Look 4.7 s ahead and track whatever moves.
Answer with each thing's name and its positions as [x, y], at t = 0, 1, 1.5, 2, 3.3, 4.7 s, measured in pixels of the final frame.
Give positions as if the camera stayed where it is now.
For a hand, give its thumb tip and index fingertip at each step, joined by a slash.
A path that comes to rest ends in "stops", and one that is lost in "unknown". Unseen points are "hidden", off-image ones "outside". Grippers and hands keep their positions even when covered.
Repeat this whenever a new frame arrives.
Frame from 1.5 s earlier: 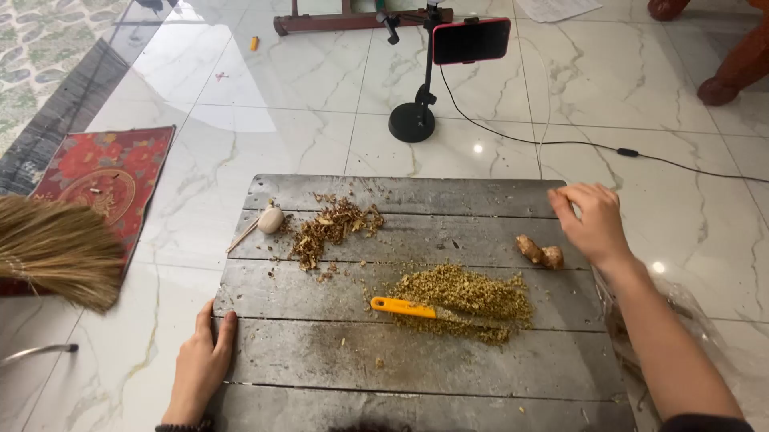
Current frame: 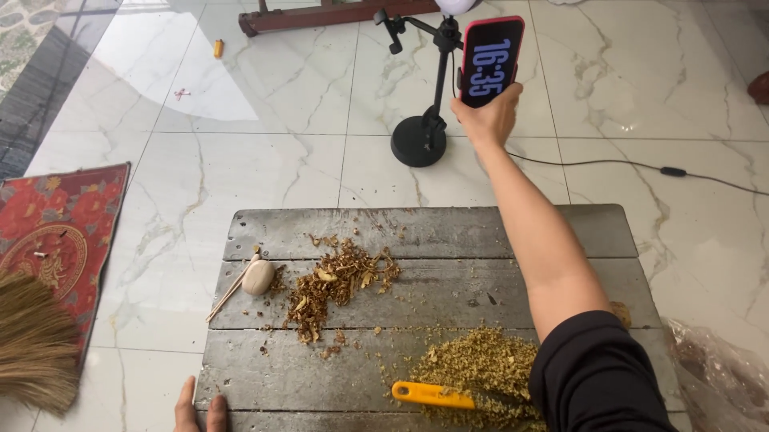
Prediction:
smartphone in pink case: [490, 61] [467, 76] [464, 82] [466, 81] [461, 84] [457, 85]
right hand: [456, 102]/[500, 88] [471, 101]/[487, 81] [468, 111]/[490, 79] [467, 110]/[478, 92] [463, 97]/[492, 56] [479, 70]/[485, 58]

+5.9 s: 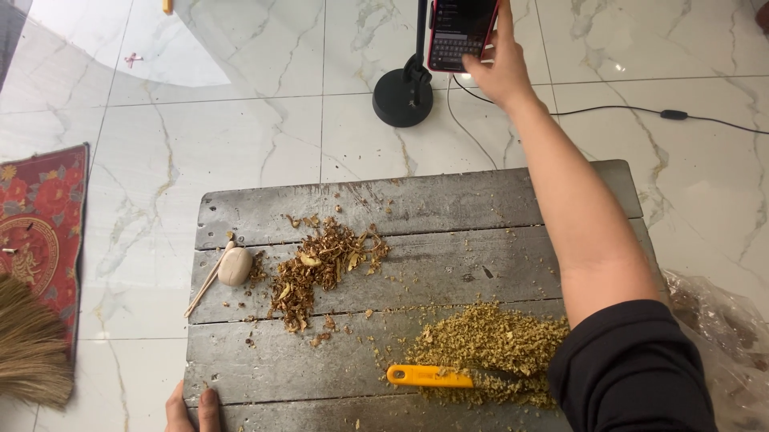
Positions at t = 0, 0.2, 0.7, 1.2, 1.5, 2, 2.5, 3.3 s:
right hand: [469, 57]/outside [457, 48]/outside [452, 54]/outside [464, 67]/outside [468, 61]/outside [474, 50]/outside outside/[484, 7] [470, 35]/[484, 1]

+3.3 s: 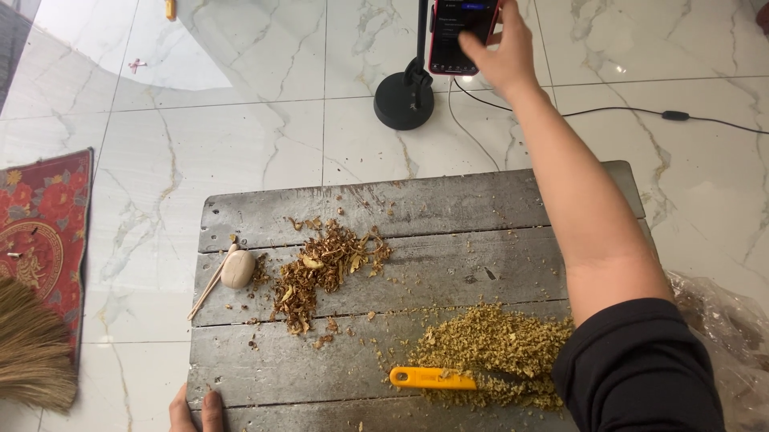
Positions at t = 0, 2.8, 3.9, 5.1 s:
smartphone in pink case: [463, 28] [511, 31] outside outside
black ring light stand with phone holders: [422, 37] [428, 59] [426, 78] [511, 66]
left hand: [209, 398]/[198, 385] [162, 399]/[90, 377] outside outside
right hand: [469, 36]/[482, 1] [497, 69]/outside [495, 156]/[499, 159] [506, 59]/[541, 5]

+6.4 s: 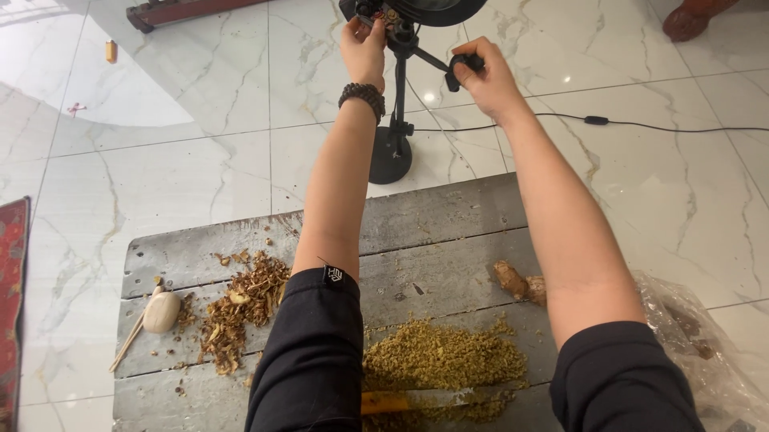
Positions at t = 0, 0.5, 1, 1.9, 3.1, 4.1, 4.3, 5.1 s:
smartphone in pink case: [387, 16] [403, 14] [422, 7] [417, 1] outside outside [408, 2] [493, 129]
black ring light stand with phone holders: [400, 79] [423, 87] [444, 89] [441, 93] [437, 95] [432, 92] [441, 100] [545, 91]
left hand: [377, 24]/[361, 17] [401, 23]/[381, 12] [428, 34]/[394, 17] [417, 26]/[390, 26] [403, 10]/[391, 13] [395, 13]/[386, 20] [403, 26]/[381, 27] [498, 179]/[467, 149]
right hand: [456, 67]/[454, 53] [488, 92]/[489, 75] [509, 91]/[510, 87] [504, 99]/[508, 91] [500, 101]/[502, 91] [495, 100]/[496, 85] [510, 99]/[504, 88] [541, 81]/[531, 81]

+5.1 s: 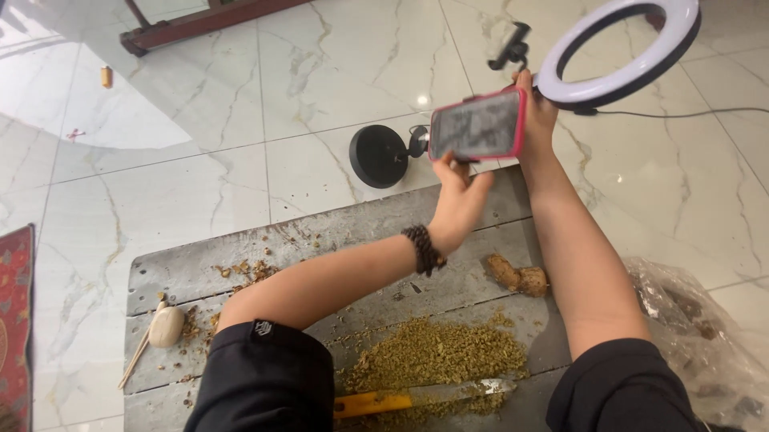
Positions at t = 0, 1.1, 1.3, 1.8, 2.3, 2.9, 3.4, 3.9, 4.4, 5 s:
smartphone in pink case: [478, 127] [497, 135] [500, 134] [478, 78] [390, 10] [393, 20] [387, 24] [381, 20] [378, 26] [380, 7]
black ring light stand with phone holders: [529, 86] [511, 98] [511, 98] [490, 112] [430, 90] [431, 88] [421, 89] [413, 87] [412, 92] [421, 94]
left hand: [486, 176]/[455, 148] [515, 214]/[483, 154] [516, 220]/[488, 155] [464, 130]/[412, 79] [407, 37]/[352, 28] [431, 163]/[426, 168] [418, 191]/[414, 192] [417, 188]/[415, 190] [415, 152]/[416, 153] [375, 30]/[398, 29]
right hand: [523, 76]/[514, 78] [539, 73]/[521, 79] [538, 71]/[530, 70] [532, 80]/[544, 77] [436, 56]/[444, 37] [440, 51]/[449, 29] [431, 41]/[440, 23] [418, 33]/[429, 21] [422, 41]/[432, 30] [432, 58]/[440, 36]

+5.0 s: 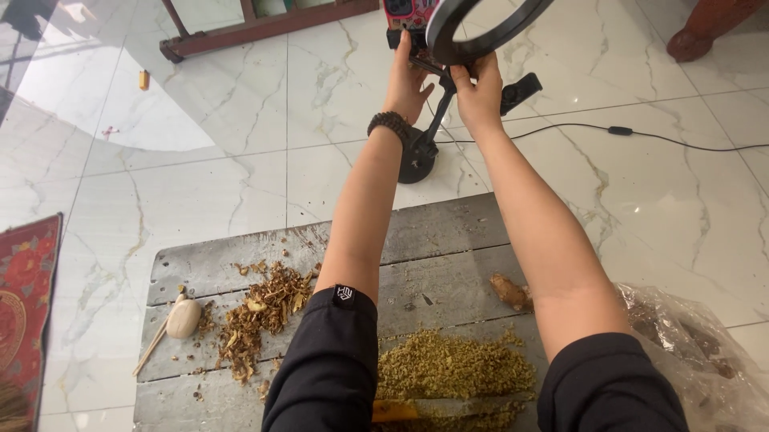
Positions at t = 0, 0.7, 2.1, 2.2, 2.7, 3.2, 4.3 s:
smartphone in pink case: [408, 17] [407, 46] [386, 14] stops
black ring light stand with phone holders: [445, 101] [438, 84] [411, 74] stops
left hand: [402, 38]/[423, 38] [456, 184]/[452, 165] [444, 184]/[427, 197] [443, 189]/[427, 200] [441, 189]/[427, 200] [438, 192]/[424, 197] [446, 336]/[456, 304]
right hand: [456, 66]/[465, 46] [445, 36]/[446, 34] [517, 196]/[521, 177] [511, 201]/[518, 180] [522, 205]/[523, 182] [529, 213]/[529, 190] [550, 306]/[522, 310]

